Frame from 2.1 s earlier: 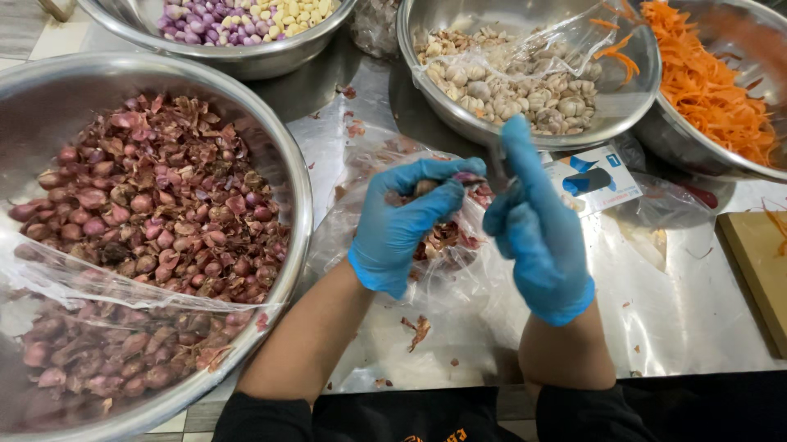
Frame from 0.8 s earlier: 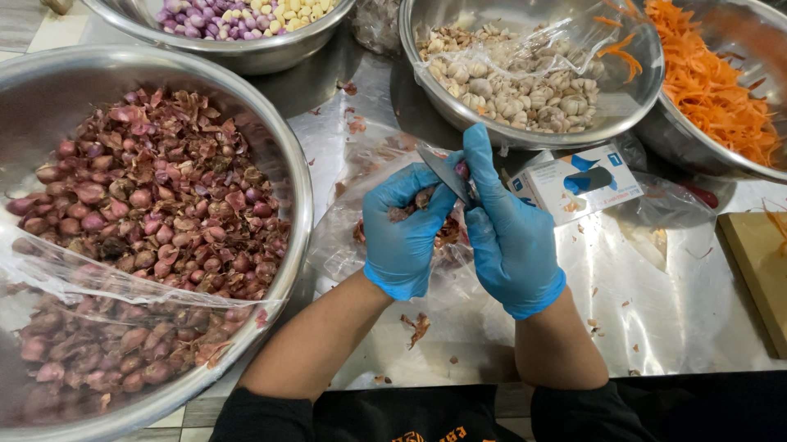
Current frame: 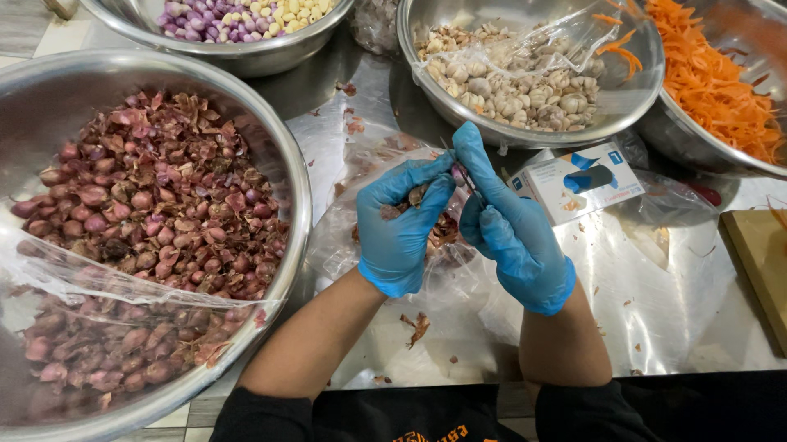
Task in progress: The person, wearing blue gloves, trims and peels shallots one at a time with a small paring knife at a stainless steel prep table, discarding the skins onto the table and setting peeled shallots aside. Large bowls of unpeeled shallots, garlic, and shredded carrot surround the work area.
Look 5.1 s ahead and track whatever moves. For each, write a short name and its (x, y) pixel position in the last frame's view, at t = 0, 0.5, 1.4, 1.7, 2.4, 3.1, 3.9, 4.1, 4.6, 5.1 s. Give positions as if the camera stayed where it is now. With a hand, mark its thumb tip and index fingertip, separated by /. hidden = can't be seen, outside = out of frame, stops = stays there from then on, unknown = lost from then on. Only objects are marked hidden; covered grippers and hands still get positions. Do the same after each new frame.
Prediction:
small paring knife: (470, 184) (445, 182) (453, 175) (461, 182) (461, 172) (451, 179) (473, 171) (485, 146) (453, 189) (477, 177)
small purple shallot: (457, 173) (454, 171) hidden hidden hidden hidden (461, 180) (451, 187) (452, 178) (453, 170)
handful of unpeeled shallots: (409, 200) (407, 200) (421, 196) (427, 201) (432, 204) (435, 213) (413, 189) (416, 211) (423, 203) (418, 192)
left hand: (448, 187)/(447, 160) (445, 185)/(454, 164) (452, 188)/(462, 183) (452, 193)/(461, 185) (464, 194)/(470, 189) (457, 200)/(462, 179) (431, 176)/(435, 169) (437, 182)/(446, 177) (441, 182)/(440, 160) (443, 168)/(450, 166)
right hand: (480, 214)/(468, 144) (469, 202)/(473, 138) (479, 200)/(471, 150) (486, 206)/(472, 155) (478, 197)/(483, 132) (466, 197)/(479, 139) (482, 197)/(471, 146) (488, 185)/(500, 128) (459, 202)/(460, 143) (484, 189)/(462, 151)

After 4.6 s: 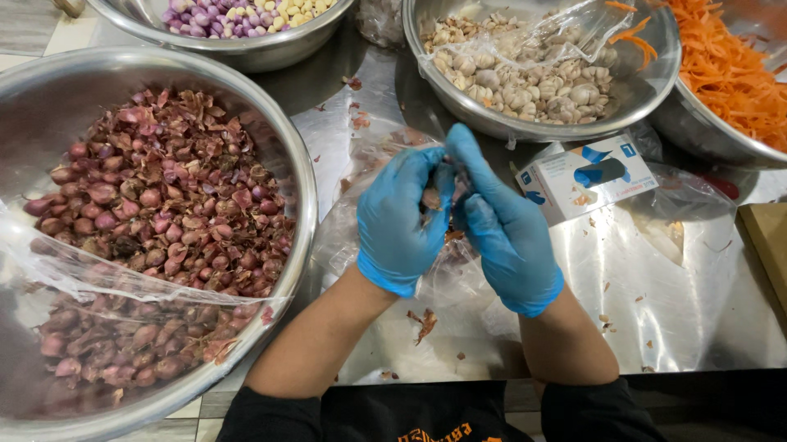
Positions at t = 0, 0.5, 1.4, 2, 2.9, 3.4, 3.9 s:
small paring knife: (460, 184) (484, 172) (519, 159) (506, 149) (542, 159) (533, 107) outside
small purple shallot: (458, 174) (459, 165) (480, 181) (471, 184) (503, 180) (489, 146) hidden
handful of unpeeled shallots: (429, 199) (424, 188) (454, 207) (441, 207) (439, 206) (459, 178) (439, 147)
left hand: (447, 177)/(447, 156) (449, 163)/(457, 161) (465, 206)/(474, 188) (461, 202)/(463, 196) (471, 197)/(468, 208) (460, 141)/(482, 160) (460, 126)/(474, 132)
right hand: (466, 197)/(466, 138) (492, 184)/(469, 146) (490, 200)/(484, 182) (483, 200)/(476, 171) (522, 179)/(516, 156) (499, 132)/(497, 123) (426, 38)/(432, 0)

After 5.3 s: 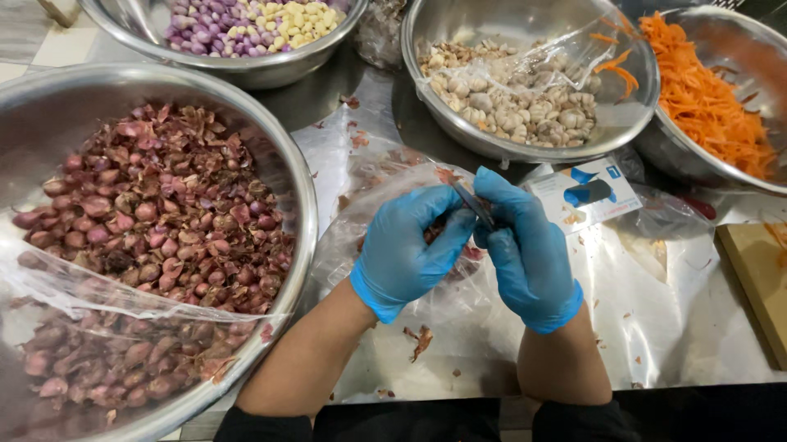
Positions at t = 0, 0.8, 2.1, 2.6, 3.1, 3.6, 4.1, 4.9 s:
small paring knife: (476, 209) (481, 199) (476, 230) (474, 209) (478, 224) (556, 181) (550, 192) (539, 212)
handful of unpeeled shallots: (433, 231) hidden hidden hidden hidden (388, 187) (435, 214) (433, 217)
left hand: (468, 217)/(475, 213) (461, 205)/(464, 202) (453, 213)/(460, 203) (460, 216)/(467, 209) (443, 219)/(433, 214) (382, 150)/(406, 157) (420, 165)/(464, 185) (471, 211)/(482, 215)
right hand: (496, 228)/(488, 182) (496, 219)/(466, 178) (509, 238)/(501, 171) (493, 242)/(481, 180) (496, 210)/(493, 157) (513, 205)/(512, 196) (457, 235)/(466, 193) (503, 227)/(497, 181)

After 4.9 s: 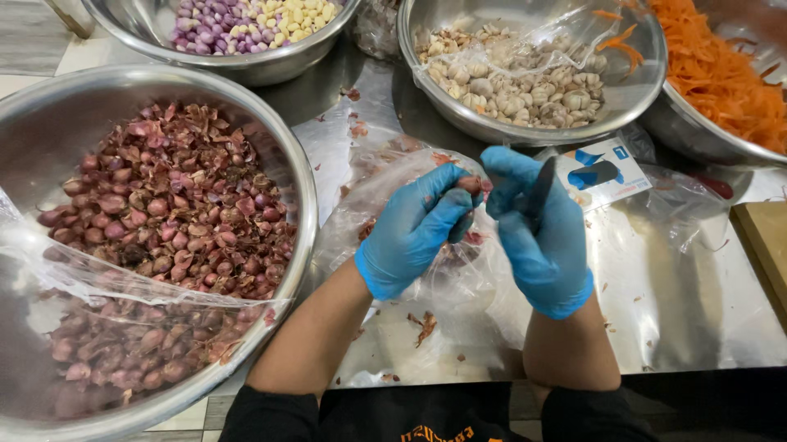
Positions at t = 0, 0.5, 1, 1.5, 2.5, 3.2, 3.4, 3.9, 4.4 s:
small paring knife: (539, 194) (472, 208) (472, 205) (500, 165) (498, 199) (455, 218) (457, 210) (462, 204) (469, 198)
reddish-brown shallot: (469, 185) (464, 211) (468, 218) (477, 190) (459, 208) (447, 201) stops
handful of unpeeled shallots: (433, 204) (428, 208) (423, 212) (419, 217) (432, 227) (423, 220) (422, 219) stops
left hand: (470, 196)/(482, 200) (462, 219)/(471, 209) (465, 233)/(472, 221) (461, 202)/(450, 194) (465, 211)/(459, 207) (458, 216)/(449, 207) (456, 210)/(448, 204) (452, 203)/(449, 199) (444, 202)/(441, 194)
right hand: (502, 210)/(495, 164) (497, 239)/(476, 190) (499, 225)/(480, 213) (506, 197)/(494, 188) (529, 189)/(482, 199) (481, 232)/(465, 183) (482, 230)/(464, 181) (477, 224)/(462, 177) (493, 209)/(456, 185)

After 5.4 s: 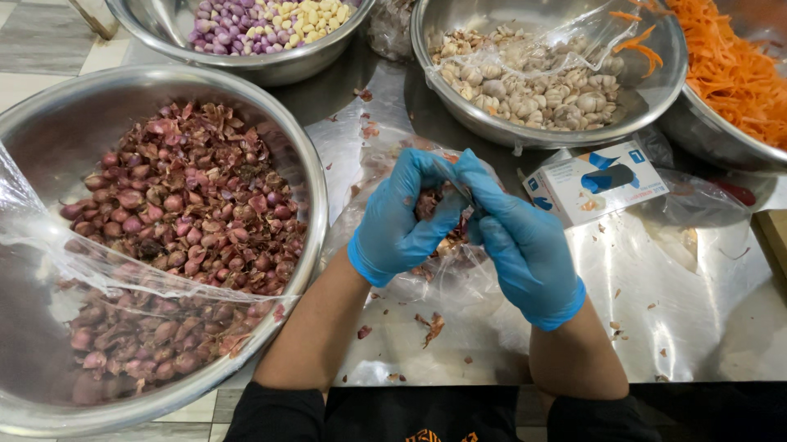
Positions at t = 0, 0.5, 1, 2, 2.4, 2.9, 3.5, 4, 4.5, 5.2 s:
small paring knife: (465, 194) (483, 185) (494, 165) (471, 206) (474, 201) (466, 202) (485, 179) (489, 179) (487, 213) (490, 190)
reddish-brown shallot: (455, 184) (456, 177) (475, 182) (464, 190) (471, 192) (468, 195) (470, 193) (471, 180) (470, 196) (473, 193)
handful of unpeeled shallots: (427, 205) (428, 199) (422, 189) (428, 208) (434, 212) (432, 219) (432, 207) (427, 200) (424, 203) (426, 212)
left hand: (459, 198)/(452, 178) (456, 187)/(455, 164) (451, 179)/(456, 169) (464, 207)/(462, 178) (466, 210)/(469, 182) (464, 218)/(468, 194) (473, 202)/(464, 174) (470, 197)/(469, 170) (471, 218)/(469, 181) (476, 212)/(470, 178)
right hand: (483, 221)/(472, 172) (501, 202)/(470, 174) (505, 196)/(492, 153) (495, 221)/(486, 171) (500, 219)/(490, 179) (490, 217)/(484, 182) (503, 201)/(491, 190) (506, 196)/(485, 189) (505, 221)/(496, 159) (504, 212)/(496, 157)

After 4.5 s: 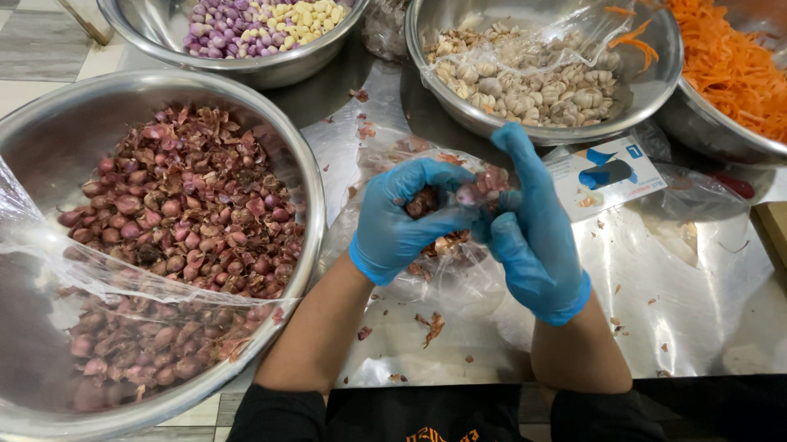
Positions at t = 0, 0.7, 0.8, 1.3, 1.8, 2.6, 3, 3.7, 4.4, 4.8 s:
small paring knife: (484, 211) (487, 188) (510, 175) (480, 201) (502, 175) (479, 182) (483, 174) (501, 165) (467, 183) (462, 185)
reddish-brown shallot: (467, 195) (470, 192) (469, 190) (472, 189) (471, 187) (461, 181) (464, 167) (464, 186) (453, 184) (444, 187)
handful of unpeeled shallots: (422, 203) (424, 212) (420, 210) (425, 212) (426, 207) (418, 199) (415, 188) (419, 193) (411, 195) (411, 196)
left hand: (470, 217)/(467, 180) (474, 211)/(467, 177) (476, 209)/(467, 172) (477, 213)/(474, 189) (472, 201)/(471, 169) (463, 190)/(461, 165) (456, 177)/(456, 142) (469, 205)/(465, 168) (458, 201)/(446, 178) (458, 200)/(450, 176)
right hand: (503, 219)/(493, 158) (502, 210)/(492, 155) (513, 211)/(503, 150) (495, 224)/(487, 165) (513, 206)/(497, 154) (492, 210)/(483, 158) (495, 202)/(489, 148) (508, 201)/(505, 145) (484, 217)/(476, 162) (481, 218)/(477, 163)

